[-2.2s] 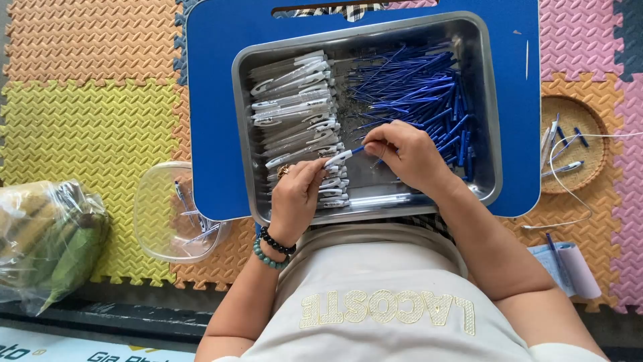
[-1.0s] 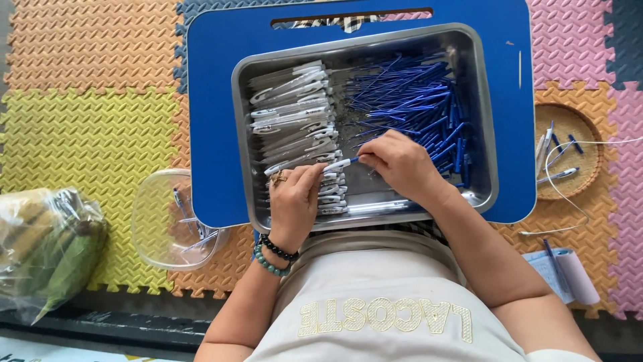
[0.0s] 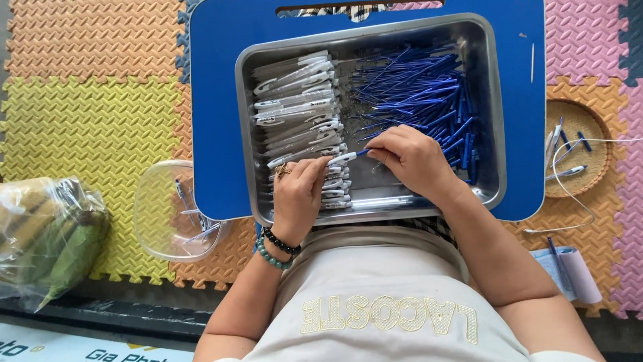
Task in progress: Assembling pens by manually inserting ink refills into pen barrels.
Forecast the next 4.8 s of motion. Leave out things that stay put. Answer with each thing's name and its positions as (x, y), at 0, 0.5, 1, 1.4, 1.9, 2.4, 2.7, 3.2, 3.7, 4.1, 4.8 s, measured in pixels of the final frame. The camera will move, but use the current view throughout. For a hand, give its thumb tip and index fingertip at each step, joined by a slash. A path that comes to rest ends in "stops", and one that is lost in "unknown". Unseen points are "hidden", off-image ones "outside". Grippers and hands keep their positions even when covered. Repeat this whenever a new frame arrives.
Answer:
white pen barrel: (336, 161) (336, 162) (336, 161) (337, 163) (176, 140) hidden hidden hidden hidden hidden hidden
white pen barrel: (301, 153) (301, 153) (301, 153) (301, 153) (301, 153) (301, 153) (305, 152) (305, 171) hidden hidden hidden
left hand: (326, 167)/(333, 158) (328, 168)/(335, 158) (328, 168)/(334, 157) (329, 169)/(335, 158) (179, 152)/(179, 141) (222, 156)/(231, 151) (273, 167)/(277, 161) (272, 159)/(274, 152) (332, 175)/(344, 160) (336, 175)/(346, 157) (337, 178)/(344, 160)
right hand: (370, 151)/(365, 144) (360, 153)/(357, 147) (360, 148)/(362, 158) (363, 144)/(366, 170) (381, 155)/(383, 151) (368, 167)/(369, 160) (380, 140)/(377, 131) (391, 135)/(386, 126) (378, 160)/(376, 153) (380, 161)/(379, 151) (383, 162)/(374, 155)

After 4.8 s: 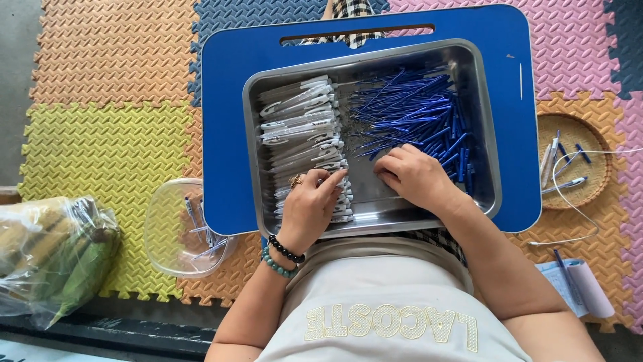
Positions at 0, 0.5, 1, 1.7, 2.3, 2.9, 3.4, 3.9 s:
white pen barrel: hidden hidden hidden hidden (348, 184) (347, 190) (307, 170) (335, 174)
left hand: (338, 190)/(344, 172) (338, 189)/(343, 172) (339, 188)/(344, 172) (340, 188)/(346, 172) (352, 193)/(353, 169) (346, 196)/(351, 176) (317, 182)/(307, 153) (332, 183)/(337, 163)
right hand: (383, 173)/(374, 167) (380, 173)/(373, 165) (379, 174)/(376, 167) (379, 175)/(376, 167) (364, 171)/(367, 160) (356, 188)/(356, 181) (426, 138)/(428, 133) (424, 139)/(419, 137)

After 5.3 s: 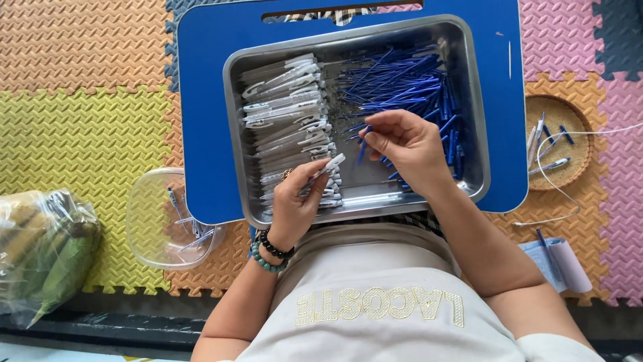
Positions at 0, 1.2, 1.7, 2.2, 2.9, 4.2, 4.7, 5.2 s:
white pen barrel: (327, 168) (328, 169) (330, 171) (334, 171) (338, 172) (339, 172) (339, 171) (216, 157)
left hand: (326, 176)/(329, 161) (325, 177)/(327, 163) (327, 179)/(328, 167) (330, 180)/(332, 167) (334, 179)/(335, 169) (335, 179)/(339, 169) (333, 178)/(338, 167) (225, 163)/(221, 148)
right hand: (367, 138)/(367, 120) (368, 146)/(363, 137) (373, 148)/(364, 142) (377, 146)/(366, 143) (370, 158)/(362, 153) (366, 152)/(374, 175) (365, 152)/(371, 177) (386, 129)/(379, 125)

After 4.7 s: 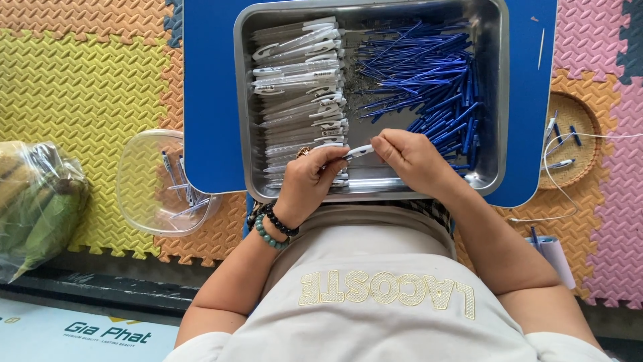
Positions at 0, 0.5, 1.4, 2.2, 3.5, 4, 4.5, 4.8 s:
white pen barrel: (349, 155) (221, 128) hidden hidden hidden hidden hidden hidden
white pen barrel: hidden hidden (312, 116) (329, 119) (342, 135) (341, 137) (343, 139) (345, 142)
left hand: (342, 161)/(349, 150) (230, 135)/(228, 118) (284, 129)/(293, 121) (323, 148)/(329, 131) (327, 156)/(338, 132) (326, 157)/(339, 135) (328, 159)/(341, 136) (329, 161)/(343, 139)
right hand: (378, 137)/(381, 164) (404, 115)/(398, 109) (385, 110)/(393, 115) (392, 121)/(391, 110) (401, 111)/(397, 109) (410, 119)/(404, 115) (411, 120)/(405, 116) (423, 106)/(417, 104)

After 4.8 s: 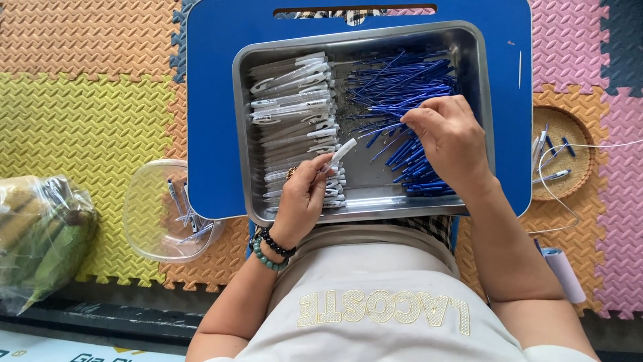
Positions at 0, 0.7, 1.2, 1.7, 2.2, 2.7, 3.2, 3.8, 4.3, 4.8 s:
white pen barrel: (337, 157) (339, 159) (329, 151) (342, 157) (345, 159) (345, 160) (350, 164) stops
blue pen plunger: hidden hidden hidden (367, 140) (375, 139) (378, 143) (378, 151) hidden hidden (380, 152)
left hand: (323, 176)/(335, 154) (324, 175)/(336, 153) (320, 171)/(327, 152) (325, 175)/(337, 156) (328, 174)/(342, 155) (326, 173)/(341, 156) (330, 176)/(343, 161) (332, 176)/(339, 164) stops
right hand: (409, 118)/(404, 117) (364, 168)/(343, 130) (389, 150)/(395, 144) (373, 143)/(366, 132) (384, 135)/(383, 107) (393, 137)/(388, 132) (386, 147)/(379, 143) (375, 146)/(379, 152) (375, 146)/(385, 166) (382, 145)/(380, 146)

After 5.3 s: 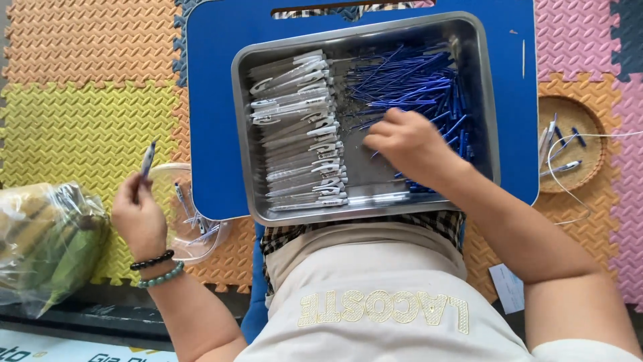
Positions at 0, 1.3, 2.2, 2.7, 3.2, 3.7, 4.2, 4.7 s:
white pen barrel: hidden (342, 160) (328, 152) (333, 153) (337, 155) (324, 154) (333, 157) (338, 157)
blue ink refill: hidden hidden (376, 140) (372, 131) (358, 139) hidden hidden hidden
left hand: (145, 186)/(142, 174) (336, 181)/(339, 165) (321, 171)/(322, 153) (321, 171)/(327, 152) (324, 173)/(331, 158) (316, 172)/(319, 156) (323, 174)/(327, 158) (324, 174)/(330, 160)
right hand: (377, 142)/(371, 141) (365, 138)/(368, 126) (381, 125)/(382, 126) (386, 123)/(383, 122) (364, 135)/(348, 135) (394, 146)/(402, 140) (378, 133)/(370, 130) (377, 127)/(376, 117)

